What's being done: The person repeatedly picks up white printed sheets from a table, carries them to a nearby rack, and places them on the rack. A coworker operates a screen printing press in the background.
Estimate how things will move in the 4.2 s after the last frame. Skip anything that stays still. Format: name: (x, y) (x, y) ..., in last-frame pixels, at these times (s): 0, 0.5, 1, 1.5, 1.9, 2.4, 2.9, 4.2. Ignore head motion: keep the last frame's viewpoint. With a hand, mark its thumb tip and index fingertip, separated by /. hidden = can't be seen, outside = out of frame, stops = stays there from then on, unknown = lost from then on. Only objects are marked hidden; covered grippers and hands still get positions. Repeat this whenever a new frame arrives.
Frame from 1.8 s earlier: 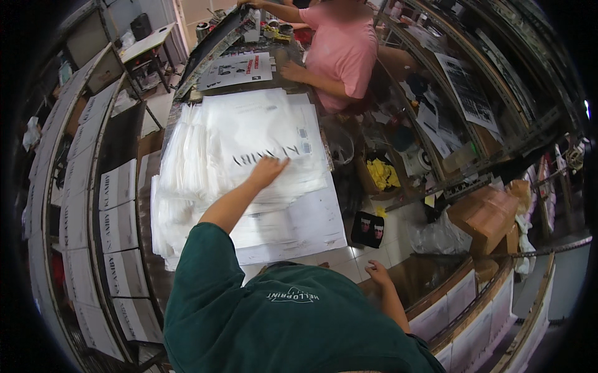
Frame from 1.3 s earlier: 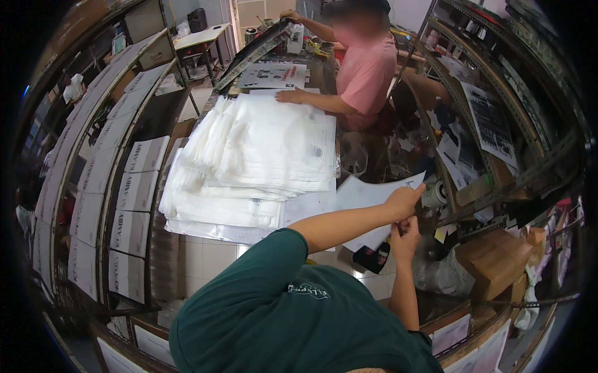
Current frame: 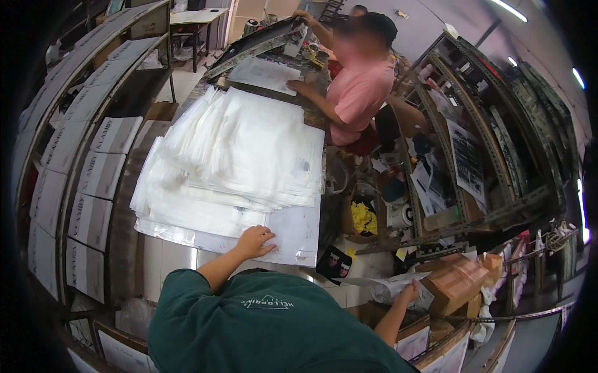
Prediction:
white KLAMBY printed sheet: (392, 283) (394, 283) (401, 282) (397, 276) (400, 273) (398, 278) (393, 281) (381, 270)
left hand: (274, 246)/(273, 236) (289, 258)/(290, 246) (288, 258)/(290, 246) (289, 260)/(289, 247) (301, 277)/(303, 277) (296, 281)/(297, 282) (296, 280)/(298, 279) (287, 245)/(283, 240)
right hand: (408, 286)/(413, 278) (414, 286)/(419, 279) (415, 285)/(420, 278) (413, 280)/(417, 273) (413, 278)/(416, 272) (412, 283)/(417, 277) (410, 281)/(415, 276) (411, 270)/(415, 264)

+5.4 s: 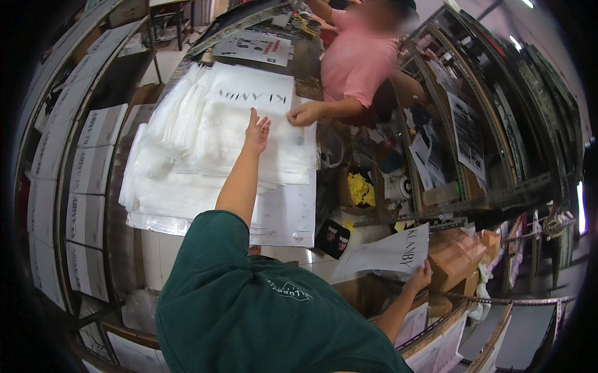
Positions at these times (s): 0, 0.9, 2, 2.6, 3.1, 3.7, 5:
white KLAMBY printed sheet: (388, 255) (496, 272) (495, 353) (504, 343) stops
white KLAMBY printed sheet: (250, 93) (373, 190) (420, 226) (420, 234) (385, 224) (365, 216) (404, 258)
left hand: (252, 110)/(261, 117) (365, 192)/(363, 195) (419, 216)/(415, 216) (421, 219)/(417, 217) (388, 222)/(389, 225) (384, 215)/(386, 224) (289, 203)/(295, 205)
right hand: (419, 268)/(426, 259) (538, 293)/(541, 285) outside outside (544, 274)/(546, 267) (393, 252)/(400, 232) (427, 256)/(439, 257)

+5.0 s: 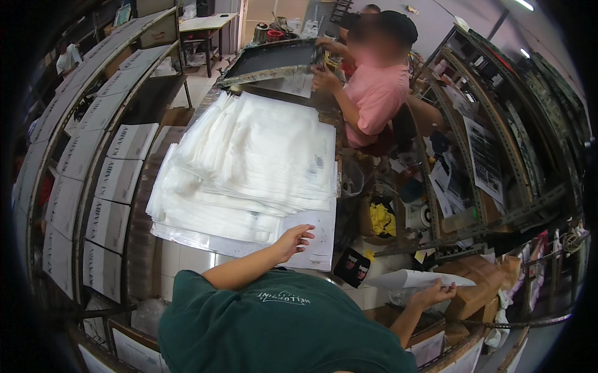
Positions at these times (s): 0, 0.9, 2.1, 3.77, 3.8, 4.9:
white KLAMBY printed sheet: (418, 283) (420, 275) (497, 346) hidden hidden hidden
white KLAMBY printed sheet: (285, 86) (285, 86) (333, 181) (393, 255) (392, 256) (389, 275)
left hand: (308, 227)/(314, 229) (290, 186)/(299, 189) (351, 202)/(350, 203) (410, 251)/(408, 256) (409, 252)/(408, 257) (400, 248)/(402, 260)

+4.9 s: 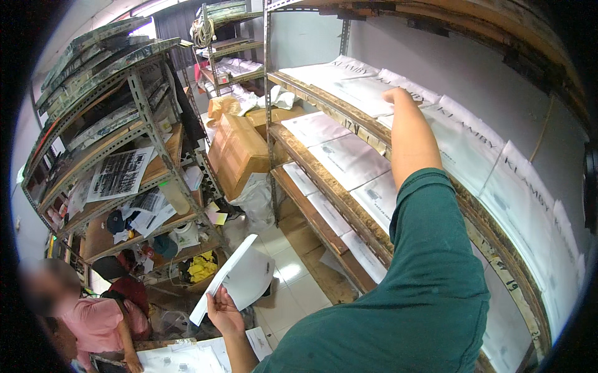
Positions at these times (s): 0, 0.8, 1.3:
white KLAMBY printed sheet: (238, 277) (256, 335) (278, 329)
left hand: (205, 295)/(215, 287) (258, 280)/(264, 272) (278, 345)/(282, 332)
right hand: (383, 95)/(389, 96) (281, 264)/(267, 253) (281, 263)/(272, 254)

